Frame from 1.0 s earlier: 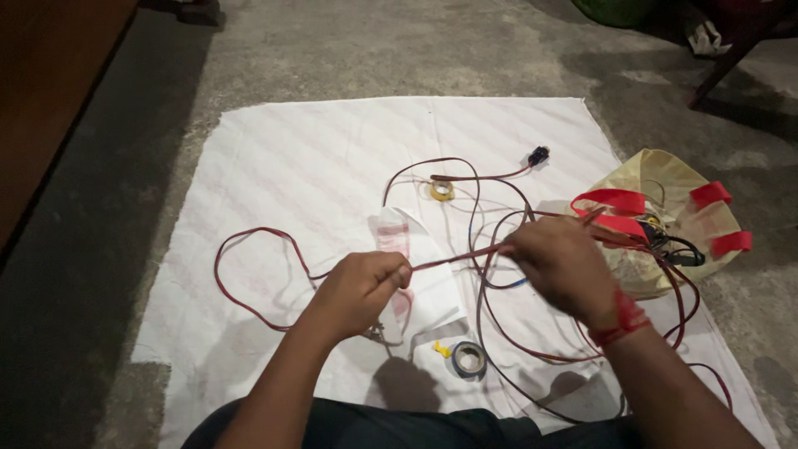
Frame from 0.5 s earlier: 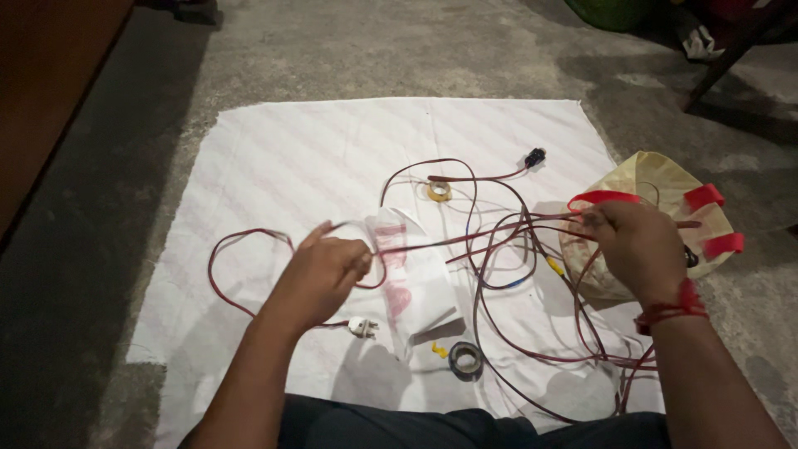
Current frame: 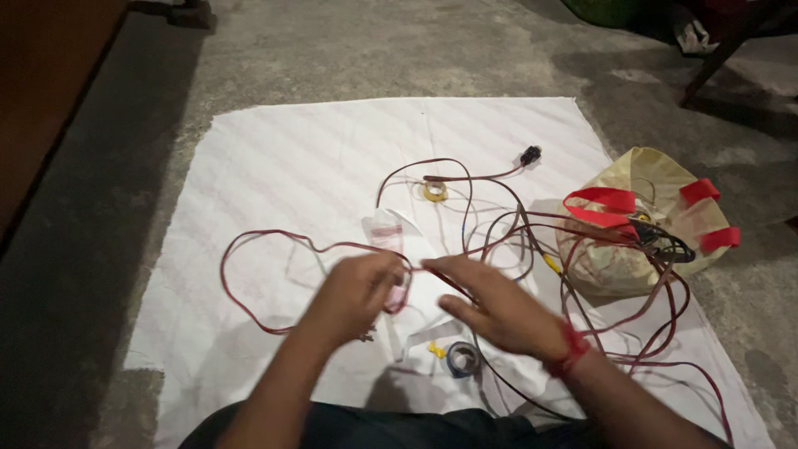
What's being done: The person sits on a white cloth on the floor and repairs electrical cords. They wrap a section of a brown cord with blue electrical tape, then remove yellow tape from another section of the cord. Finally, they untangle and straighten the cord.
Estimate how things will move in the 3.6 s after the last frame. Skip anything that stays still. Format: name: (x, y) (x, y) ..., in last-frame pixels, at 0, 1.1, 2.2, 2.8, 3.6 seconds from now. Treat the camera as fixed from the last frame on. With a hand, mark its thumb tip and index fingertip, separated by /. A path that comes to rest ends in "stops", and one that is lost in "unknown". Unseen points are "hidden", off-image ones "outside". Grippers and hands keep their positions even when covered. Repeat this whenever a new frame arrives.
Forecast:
brown electrical cord with white plug: (430, 268) (454, 272) (474, 302) (473, 293) (476, 245)
left hand: (399, 270)/(397, 281) (410, 292)/(434, 292) (455, 301)/(447, 281) (453, 299)/(453, 277) (371, 267)/(375, 276)
right hand: (442, 304)/(427, 267) (481, 282)/(462, 277) (479, 313)/(492, 301) (482, 307)/(496, 301) (542, 279)/(537, 260)

